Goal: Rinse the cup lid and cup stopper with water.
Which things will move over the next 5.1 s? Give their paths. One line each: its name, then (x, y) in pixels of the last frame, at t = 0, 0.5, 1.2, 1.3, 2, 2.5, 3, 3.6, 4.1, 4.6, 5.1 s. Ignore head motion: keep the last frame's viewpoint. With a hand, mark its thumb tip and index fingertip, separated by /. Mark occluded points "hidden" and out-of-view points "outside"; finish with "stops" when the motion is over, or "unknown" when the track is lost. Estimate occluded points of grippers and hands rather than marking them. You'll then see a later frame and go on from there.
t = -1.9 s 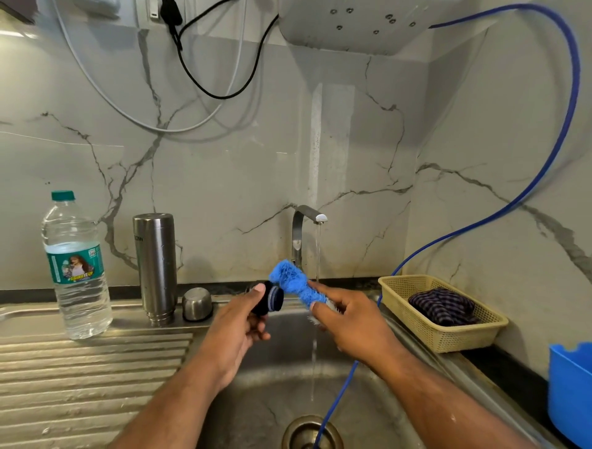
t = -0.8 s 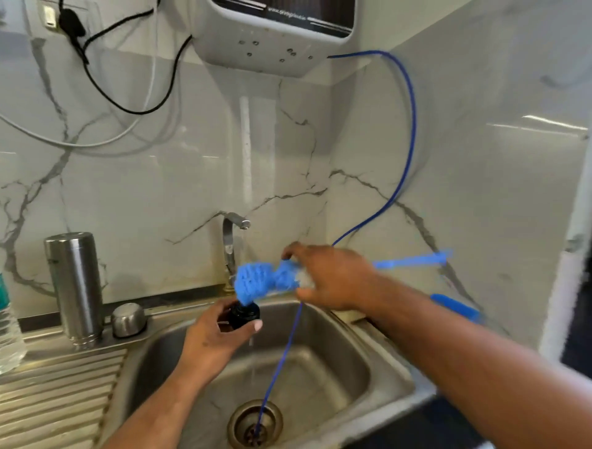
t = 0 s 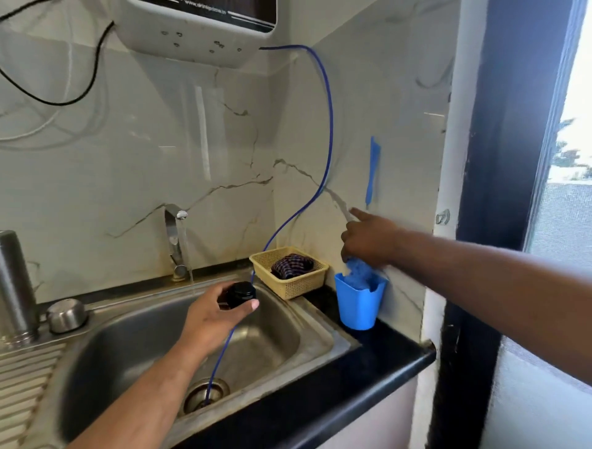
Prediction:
blue bottle brush: (366, 222) (360, 248) (360, 248) (360, 248) hidden hidden hidden hidden hidden hidden hidden
black cup stopper: (239, 294) (236, 295) (194, 289) (190, 291) (194, 295) (191, 289) (192, 287) (196, 287) (191, 281) stops
left hand: (257, 305)/(242, 287) (254, 303)/(239, 288) (202, 297)/(195, 286) (198, 299)/(191, 287) (194, 296)/(189, 282) (177, 286)/(185, 289) (188, 284)/(190, 281) (186, 283)/(188, 283) (178, 281)/(189, 285) (172, 284)/(183, 280) (186, 282)/(186, 276)
right hand: (363, 254)/(344, 256) (373, 260)/(324, 241) (188, 292)/(195, 271) (186, 296)/(191, 282) (200, 283)/(188, 303) (183, 289)/(189, 272) (192, 273)/(187, 280) (194, 276)/(184, 284) (184, 290)/(194, 267) (184, 293)/(191, 265) (190, 282)/(194, 267)

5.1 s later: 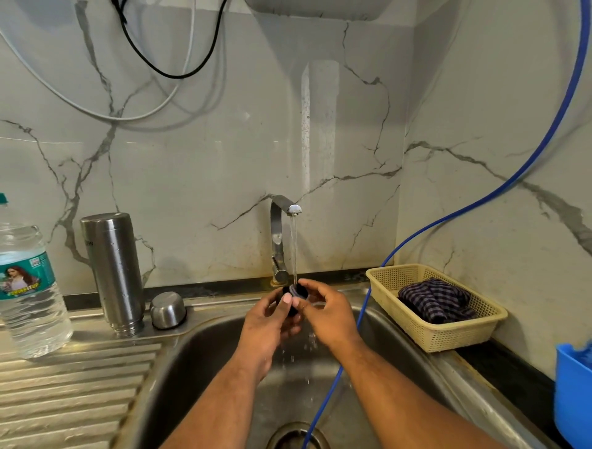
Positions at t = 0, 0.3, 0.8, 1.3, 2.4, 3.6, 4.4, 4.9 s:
black cup stopper: (292, 298) (292, 298) (293, 302) (294, 303) (299, 324) (293, 300) (273, 344) (119, 345)
left hand: (290, 298)/(290, 289) (296, 296)/(295, 287) (281, 301)/(291, 298) (306, 306)/(297, 290) (268, 288)/(278, 296) (247, 320)/(251, 308) (185, 366)/(191, 337) (52, 331)/(69, 308)
right hand: (294, 298)/(299, 279) (305, 284)/(301, 287) (292, 301)/(299, 284) (305, 286)/(301, 297) (289, 308)/(297, 322) (291, 284)/(294, 299) (245, 343)/(265, 347) (72, 366)/(98, 340)

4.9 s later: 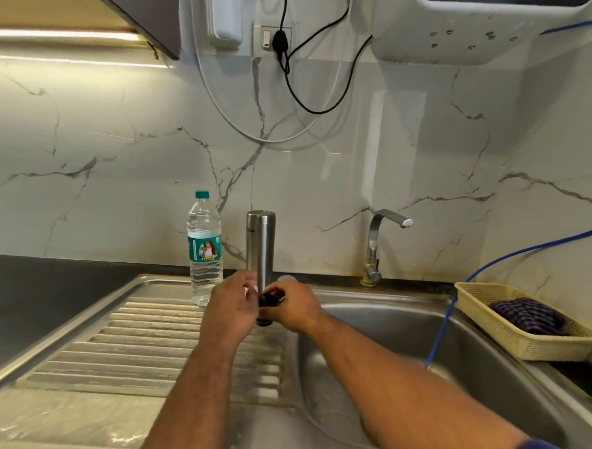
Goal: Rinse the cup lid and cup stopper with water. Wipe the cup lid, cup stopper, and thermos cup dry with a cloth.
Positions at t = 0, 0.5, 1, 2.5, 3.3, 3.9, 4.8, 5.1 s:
black cup stopper: (266, 306) (252, 328) (247, 318) stops
steel cup lid: (287, 280) (287, 280) (287, 280) (362, 296) (393, 343) (385, 325) (348, 288) (355, 284)
purple checked cloth: (528, 317) (528, 317) (528, 317) (528, 317) (528, 317) (532, 295) (461, 278) (430, 283)
left hand: (250, 286)/(255, 273) (254, 282)/(257, 272) (322, 314)/(314, 283) (372, 297)/(371, 297) (405, 338)/(407, 344) (392, 321)/(396, 326) (353, 274)/(360, 279) (360, 269)/(368, 275)
right hand: (254, 312)/(263, 299) (253, 317)/(262, 294) (332, 299)/(329, 292) (361, 322)/(366, 278) (498, 282)/(491, 274) (540, 266)/(542, 256) (445, 240)/(427, 243) (436, 237)/(419, 242)

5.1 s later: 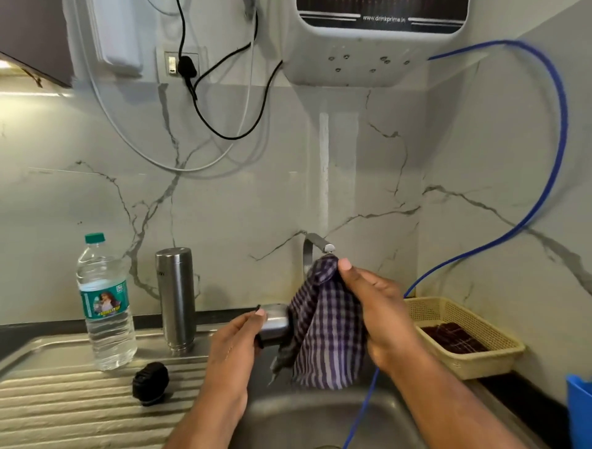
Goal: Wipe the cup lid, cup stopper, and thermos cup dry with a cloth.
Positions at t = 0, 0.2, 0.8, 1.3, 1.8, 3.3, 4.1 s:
purple checked cloth: (326, 326) (298, 346) (302, 349) (330, 351) (332, 349) (347, 350) (327, 352)
left hand: (268, 311)/(277, 317) (285, 309)/(298, 316) (282, 307)/(303, 315) (322, 334)/(332, 339) (312, 348)/(328, 360) (315, 324)/(336, 333) (316, 345)/(329, 337)
right hand: (338, 268)/(323, 275) (306, 295)/(288, 287) (293, 351)/(305, 283) (325, 307)/(311, 306) (327, 298)/(315, 312) (336, 305)/(328, 300) (326, 305)/(319, 307)

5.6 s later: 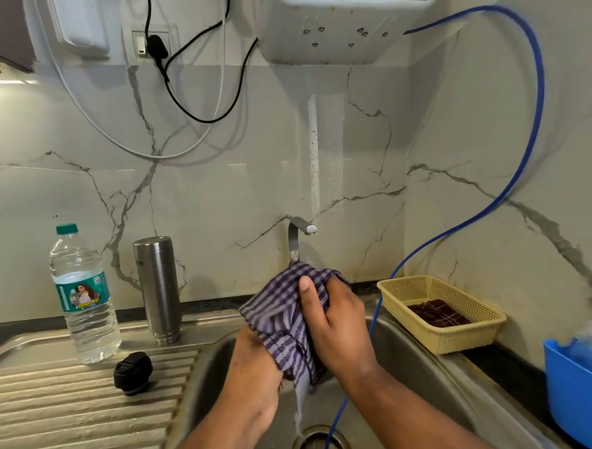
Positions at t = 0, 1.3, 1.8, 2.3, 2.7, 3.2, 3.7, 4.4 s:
steel cup lid: hidden hidden (296, 311) (261, 293) (255, 306) (271, 322) (250, 299) hidden
purple checked cloth: (285, 319) (299, 329) (315, 324) (328, 319) (295, 301) (308, 324) (288, 350) (295, 325)
left hand: (289, 309)/(312, 298) (277, 327)/(285, 353) (312, 322)/(294, 293) (292, 318)/(267, 272) (297, 321)/(278, 286) (306, 336)/(291, 288) (261, 291)/(261, 299) (276, 307)/(293, 304)
right hand: (303, 284)/(305, 296) (297, 284)/(289, 298) unknown

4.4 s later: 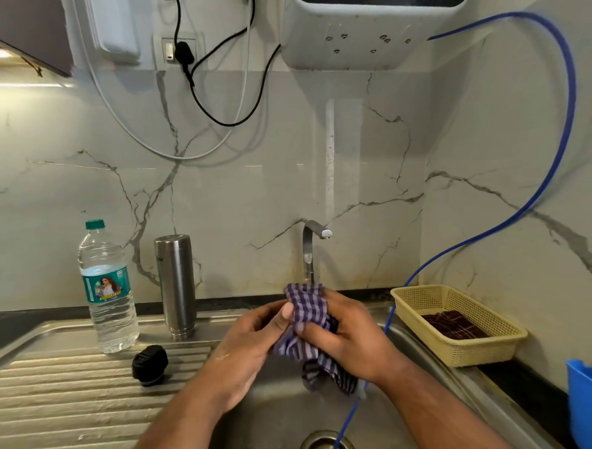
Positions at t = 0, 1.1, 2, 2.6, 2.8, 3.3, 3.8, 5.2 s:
steel cup lid: hidden hidden hidden hidden (310, 317) (295, 328) (297, 323) (125, 337)
purple checked cloth: (308, 329) (310, 327) (308, 333) (309, 333) (333, 350) (321, 339) (330, 344) (296, 373)
left hand: (290, 309)/(307, 307) (298, 311)/(313, 317) (294, 308)/(315, 314) (299, 317)/(313, 311) (321, 338)/(337, 329) (301, 318)/(315, 314) (321, 350)/(306, 295) (141, 332)/(122, 324)
right hand: (294, 324)/(292, 305) (310, 302)/(299, 292) (308, 315)/(294, 302) (309, 300)/(300, 297) (327, 288)/(308, 307) (330, 287)/(312, 303) (331, 291)/(321, 300) (279, 336)/(281, 344)

